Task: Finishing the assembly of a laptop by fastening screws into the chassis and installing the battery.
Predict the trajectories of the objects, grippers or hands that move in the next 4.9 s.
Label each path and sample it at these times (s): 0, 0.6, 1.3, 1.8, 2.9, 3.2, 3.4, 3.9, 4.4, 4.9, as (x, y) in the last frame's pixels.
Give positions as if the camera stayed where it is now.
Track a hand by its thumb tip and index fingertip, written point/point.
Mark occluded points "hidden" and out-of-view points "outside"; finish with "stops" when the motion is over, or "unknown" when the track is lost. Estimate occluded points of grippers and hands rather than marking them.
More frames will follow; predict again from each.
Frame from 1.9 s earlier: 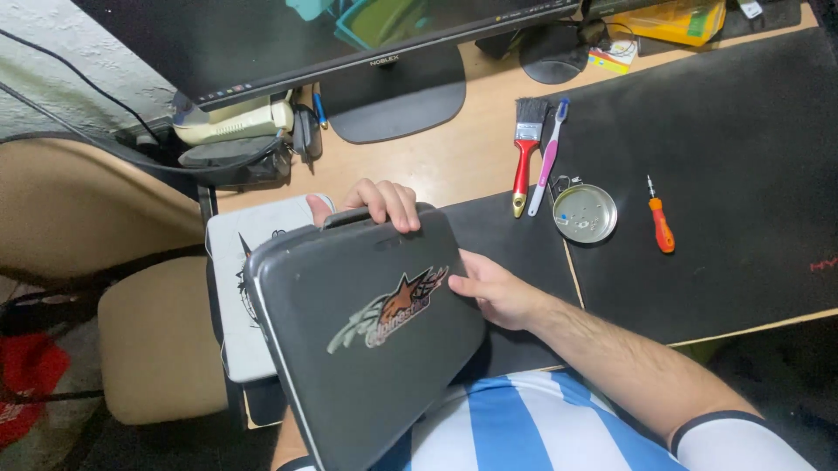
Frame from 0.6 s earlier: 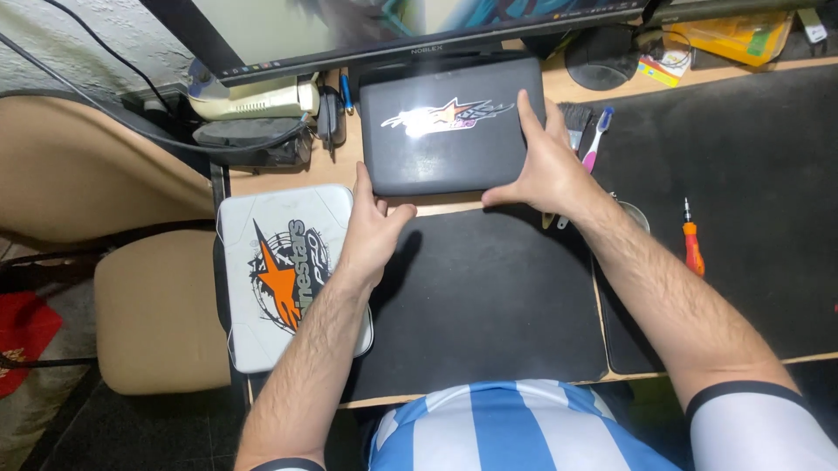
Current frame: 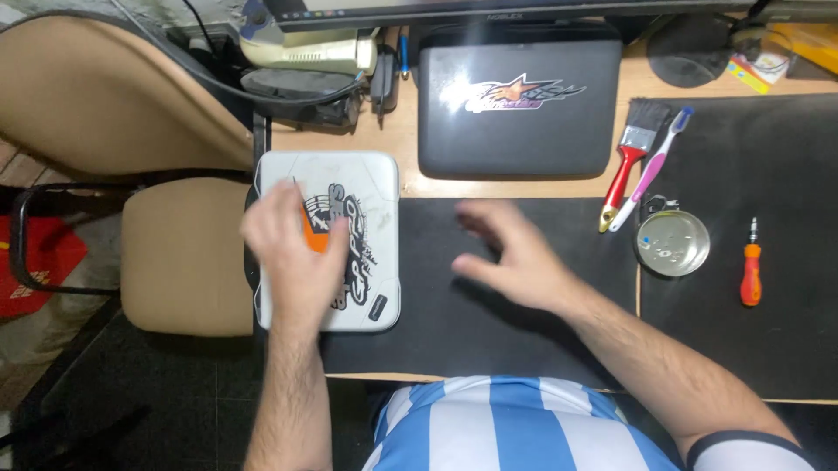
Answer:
white laptop: (330, 241) (393, 283) (462, 297) (468, 295) (517, 285) (500, 274) (506, 272) (555, 253) (546, 246) (555, 237)
orange-red screwdriver: (752, 268) (752, 268) (752, 268) (752, 268) (752, 268) (752, 268) (739, 266) (747, 256) (730, 253) (742, 276)
left hand: (343, 221)/(300, 186) (367, 264)/(371, 229) (429, 331)/(423, 306) (442, 344)/(454, 304) (429, 355)/(373, 335) (443, 350)/(382, 338) (445, 345)/(383, 346) (562, 369)/(575, 329) (560, 359)/(585, 318) (581, 344)/(577, 306)
right hand: (456, 265)/(461, 206) (447, 320)/(401, 241) (510, 304)/(548, 217) (527, 304)/(551, 218) (577, 315)/(595, 270) (746, 270)/(752, 261) (733, 273)/(756, 259) (744, 249)/(756, 246) (720, 247)/(745, 241) (742, 266)/(750, 262)

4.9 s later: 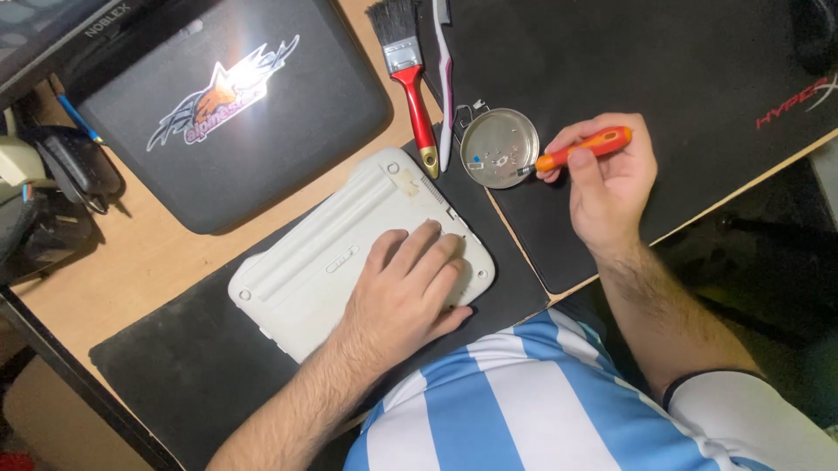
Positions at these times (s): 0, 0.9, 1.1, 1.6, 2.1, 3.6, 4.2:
orange-red screwdriver: (583, 149) (526, 242) (527, 249) (520, 279) (519, 286) (514, 286) (508, 283)
left hand: (479, 304)/(456, 267) (464, 279)/(456, 278) (461, 278)/(455, 278) (458, 278)/(450, 281) (457, 278)/(450, 282) (468, 287)/(456, 290) (467, 287)/(455, 289)
right hand: (575, 141)/(585, 127) (522, 243)/(528, 226) (518, 253)/(530, 234) (501, 284)/(520, 265) (496, 292)/(514, 270) (490, 289)/(506, 271) (482, 286)/(496, 271)

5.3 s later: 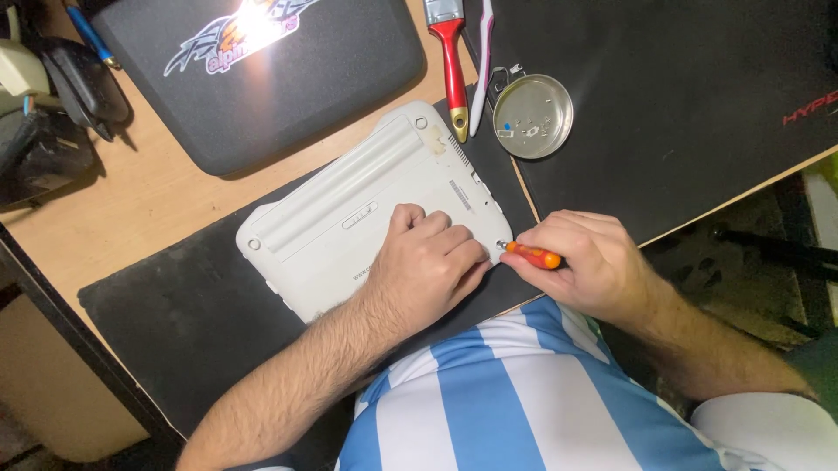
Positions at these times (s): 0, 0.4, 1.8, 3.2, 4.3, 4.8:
right hand: (508, 253)/(518, 238) (503, 257)/(544, 259) (524, 263)/(514, 254) (525, 252)/(526, 248) (515, 258)/(510, 254) (521, 257)/(516, 251)

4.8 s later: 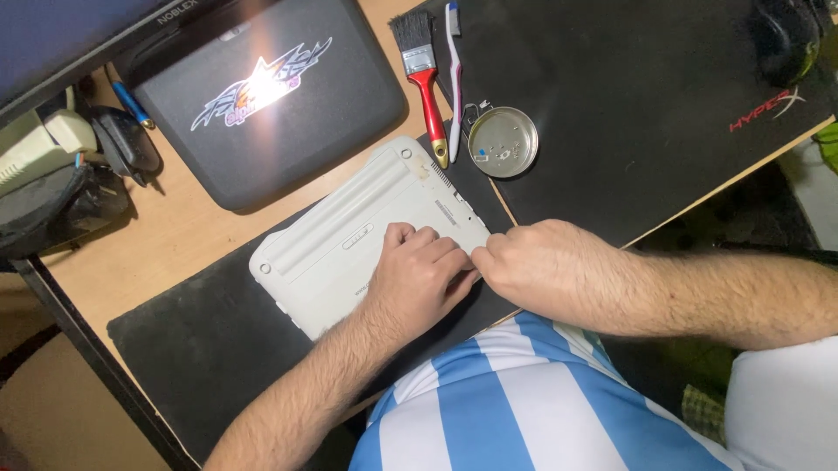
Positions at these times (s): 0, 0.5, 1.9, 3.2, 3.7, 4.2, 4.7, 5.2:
white laptop: (369, 241) (373, 242) (375, 247) (375, 247) (375, 248) (372, 249) (368, 253) (360, 261)
orange-red screwdriver: hidden (575, 155) (510, 250) (499, 263) (496, 271) (501, 276) (398, 354) (390, 365)
left hand: (471, 268)/(460, 269) (471, 289)/(462, 274) (445, 293)/(433, 275) (439, 285)/(435, 284) (437, 284)/(434, 282) (351, 289)/(351, 289) (358, 377)/(357, 368) (352, 378)/(356, 368)
right hand: (506, 265)/(502, 260) (545, 162)/(550, 147) (491, 256)/(491, 252) (478, 271)/(479, 262) (473, 279)/(477, 267) (481, 282)/(483, 274) (383, 371)/(378, 358) (377, 379)/(369, 369)

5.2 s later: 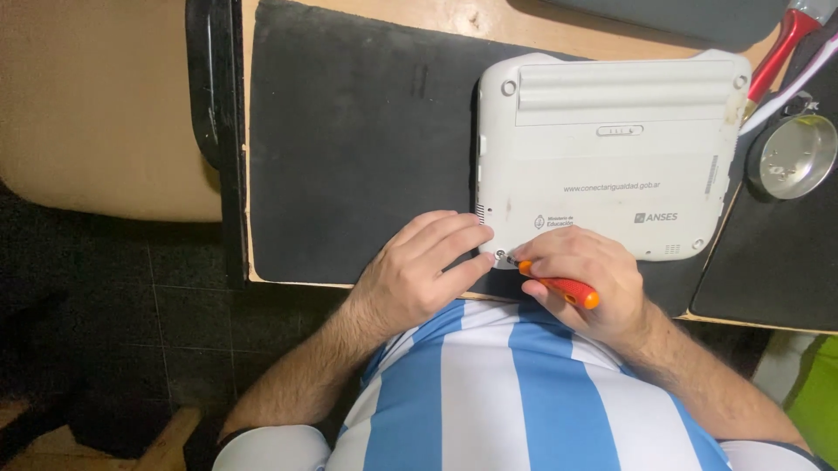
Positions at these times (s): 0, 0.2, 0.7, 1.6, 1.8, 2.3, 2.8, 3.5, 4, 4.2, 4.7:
white laptop: (610, 160) (609, 160) (607, 159) (608, 159) (607, 160) (599, 166) stops
orange-red screwdriver: (555, 283) (552, 283) (546, 287) (542, 287) (537, 287) hidden hidden hidden hidden hidden hidden
left hand: (486, 265)/(493, 259) (486, 265)/(492, 259) (486, 266)/(491, 259) (488, 266)/(492, 259) (487, 263)/(491, 258) (484, 258)/(471, 263) (482, 259)/(469, 265) (478, 260)/(475, 262) (483, 260)/(461, 270) (481, 261)/(472, 263) (483, 261)/(473, 263)
right hand: (521, 285)/(527, 271) (520, 286)/(526, 273) (512, 288)/(519, 272) (509, 286)/(514, 272) (509, 282)/(510, 270) (543, 266)/(538, 271) (527, 277)/(542, 299) (540, 255)/(547, 292) (556, 258)/(542, 274) (554, 266)/(543, 286) (534, 265)/(540, 285)

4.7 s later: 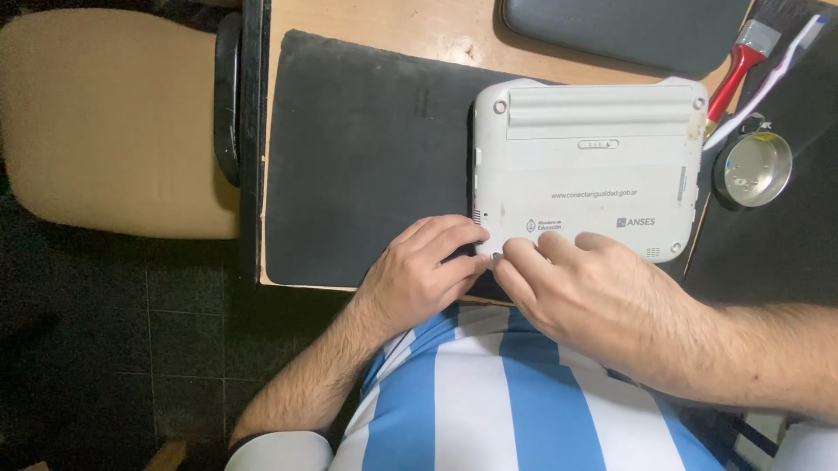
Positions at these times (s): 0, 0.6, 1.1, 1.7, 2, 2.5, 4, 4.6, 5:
white laptop: (589, 173) (589, 174) (589, 171) (590, 171) (589, 170) (596, 172) (609, 165) (609, 162) (620, 160)
orange-red screwdriver: hidden hidden hidden hidden hidden hidden (818, 225) (837, 222) outside
left hand: (485, 259)/(475, 261) (482, 262)/(478, 262) (480, 258)/(479, 260) (483, 257)/(479, 260) (483, 255)/(477, 259) (480, 258)/(475, 265) (616, 216)/(622, 197) (617, 212)/(624, 196) (628, 206)/(633, 194)
right hand: (532, 262)/(538, 280) (558, 263)/(544, 284) (520, 262)/(549, 284) (519, 260)/(545, 283) (535, 254)/(540, 284) (522, 258)/(522, 270) (801, 210)/(826, 215) (823, 208)/outside (831, 202)/outside

